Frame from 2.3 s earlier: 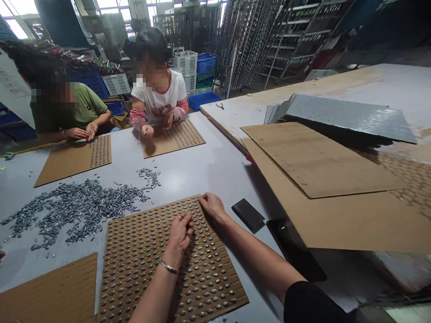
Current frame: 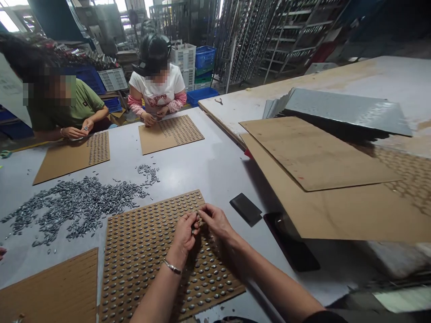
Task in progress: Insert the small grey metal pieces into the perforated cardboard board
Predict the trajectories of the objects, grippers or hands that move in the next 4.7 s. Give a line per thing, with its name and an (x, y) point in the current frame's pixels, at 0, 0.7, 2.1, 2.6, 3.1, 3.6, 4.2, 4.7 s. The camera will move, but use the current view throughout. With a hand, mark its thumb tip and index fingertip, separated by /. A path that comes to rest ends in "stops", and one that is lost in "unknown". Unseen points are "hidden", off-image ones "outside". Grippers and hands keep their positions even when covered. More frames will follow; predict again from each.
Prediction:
handful of small grey metal pieces: (194, 226) (192, 228) (194, 230) (195, 233) (200, 233) (197, 235) (195, 239) (205, 242)
left hand: (197, 212)/(194, 216) (194, 212)/(192, 214) (196, 214)/(194, 220) (197, 218)/(193, 219) (203, 221)/(200, 222) (200, 219)/(198, 222) (189, 217)/(199, 222) (209, 229)/(207, 233)
right hand: (200, 209)/(200, 212) (205, 200)/(206, 205) (205, 203)/(205, 207) (205, 202)/(207, 201) (207, 215)/(208, 220) (207, 206)/(207, 209) (204, 211)/(204, 210) (209, 227)/(209, 230)

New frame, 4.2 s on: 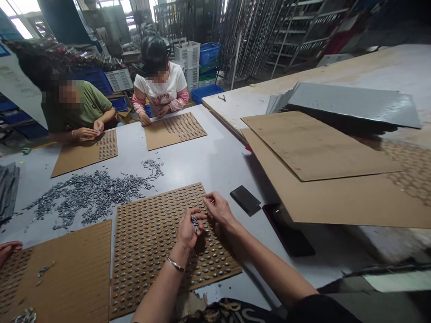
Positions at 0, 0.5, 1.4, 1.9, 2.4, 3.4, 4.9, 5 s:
handful of small grey metal pieces: (195, 223) (204, 226) (199, 226) (202, 231) (198, 227) (198, 229) hidden (208, 232)
left hand: (189, 204)/(199, 209) (208, 214)/(206, 219) (194, 207)/(204, 211) (202, 212)/(205, 218) (197, 210)/(200, 215) (196, 211)/(200, 217) unknown
right hand: (204, 200)/(204, 199) (208, 213)/(208, 216) (205, 210)/(203, 210) (214, 202)/(212, 203) (211, 204)/(210, 206) (209, 203)/(208, 205) (210, 230)/(209, 235) (211, 225)/(211, 230)

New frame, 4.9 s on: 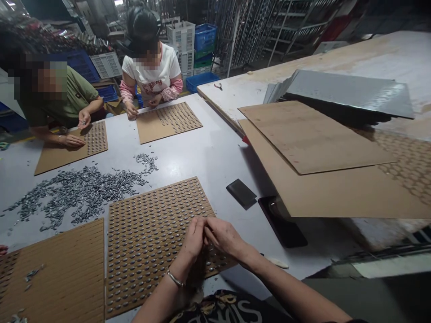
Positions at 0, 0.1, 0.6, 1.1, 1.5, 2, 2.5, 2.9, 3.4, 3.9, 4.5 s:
handful of small grey metal pieces: hidden (203, 228) (192, 229) (194, 227) (197, 233) (194, 232) (194, 230) (196, 229) (197, 231) (196, 230) (207, 236)
right hand: (205, 227)/(205, 232) (207, 221)/(207, 227) (207, 203)/(210, 208) (203, 210)/(203, 211) (207, 220)/(203, 220) (211, 206)/(210, 209) (209, 203)/(211, 208) (203, 224)/(199, 223) (212, 211)/(210, 214) (212, 209)/(213, 206) (212, 229)/(208, 230)

